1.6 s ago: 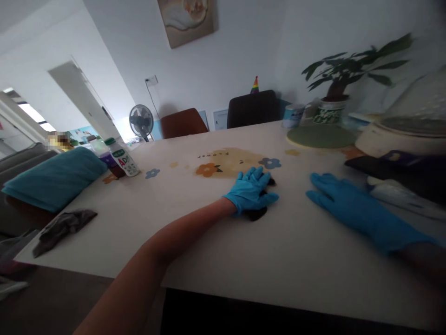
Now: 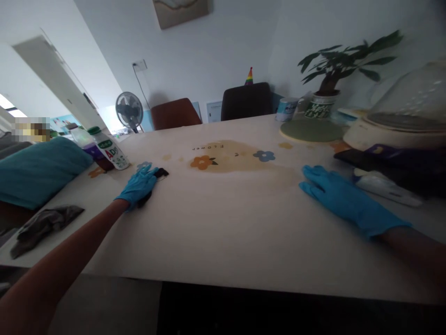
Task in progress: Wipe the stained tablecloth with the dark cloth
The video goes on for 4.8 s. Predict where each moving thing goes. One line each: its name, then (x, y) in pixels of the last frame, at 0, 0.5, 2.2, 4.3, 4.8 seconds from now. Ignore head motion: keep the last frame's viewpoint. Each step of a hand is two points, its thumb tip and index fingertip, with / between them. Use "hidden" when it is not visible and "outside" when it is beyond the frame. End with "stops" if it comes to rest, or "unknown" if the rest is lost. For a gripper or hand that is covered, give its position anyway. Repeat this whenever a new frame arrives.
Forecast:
small black cloth: (153, 182) (173, 180) (204, 173) (145, 189) (189, 190)
left hand: (152, 175)/(158, 166) (173, 172)/(176, 165) (208, 162)/(208, 161) (149, 180)/(152, 173) (185, 186)/(193, 182)

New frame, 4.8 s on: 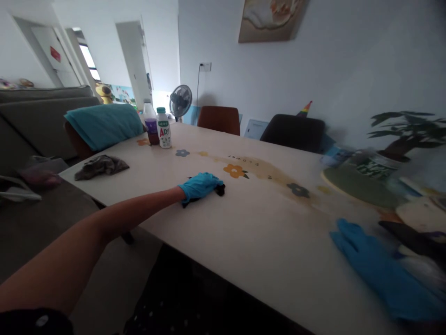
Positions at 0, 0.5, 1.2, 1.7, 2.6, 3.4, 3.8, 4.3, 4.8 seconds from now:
small black cloth: (212, 190) (248, 198) (238, 188) (274, 201) hidden (229, 171) (269, 193) (288, 183) hidden

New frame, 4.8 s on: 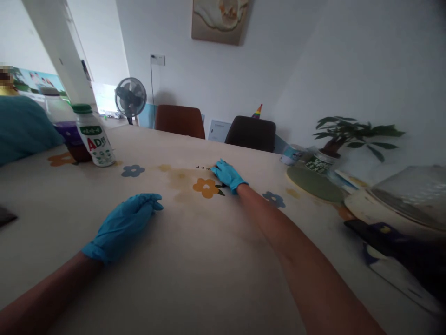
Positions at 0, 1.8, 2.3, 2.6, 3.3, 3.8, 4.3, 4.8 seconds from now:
small black cloth: hidden (262, 223) (171, 205) (200, 215) (275, 241) (244, 222) (158, 201) (160, 194)
left hand: (154, 205)/(158, 206) (148, 203)/(154, 196) (143, 197)/(151, 191) (141, 197)/(149, 192) (143, 200)/(151, 193) (142, 195)/(149, 188) (134, 184)/(142, 176) (134, 184)/(141, 177)
right hand: (213, 168)/(212, 172) (255, 206)/(248, 201) (156, 199)/(164, 189) unknown

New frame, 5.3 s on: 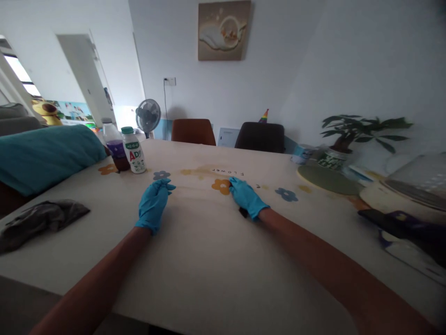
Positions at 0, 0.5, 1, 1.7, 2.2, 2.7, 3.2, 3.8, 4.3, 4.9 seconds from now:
small black cloth: (242, 208) (257, 204) (198, 191) (225, 193) (265, 203) (232, 189) (228, 198) (220, 213) (299, 214) (254, 202)
left hand: (166, 187)/(168, 182) (173, 189)/(174, 184) (172, 189)/(175, 183) (173, 192)/(174, 187) (175, 193)/(172, 188) (181, 194)/(177, 189) (183, 192)/(179, 189) (175, 191)/(173, 186) (173, 193)/(172, 188) (176, 194)/(173, 190)
right hand: (230, 187)/(225, 181) (250, 183)/(247, 182) (190, 171)/(188, 170) (215, 177)/(215, 171) (256, 183)/(260, 179) (224, 171)/(226, 168) (186, 170)/(186, 166) (204, 202)/(190, 199) (295, 188)/(286, 180) (237, 183)/(241, 177)

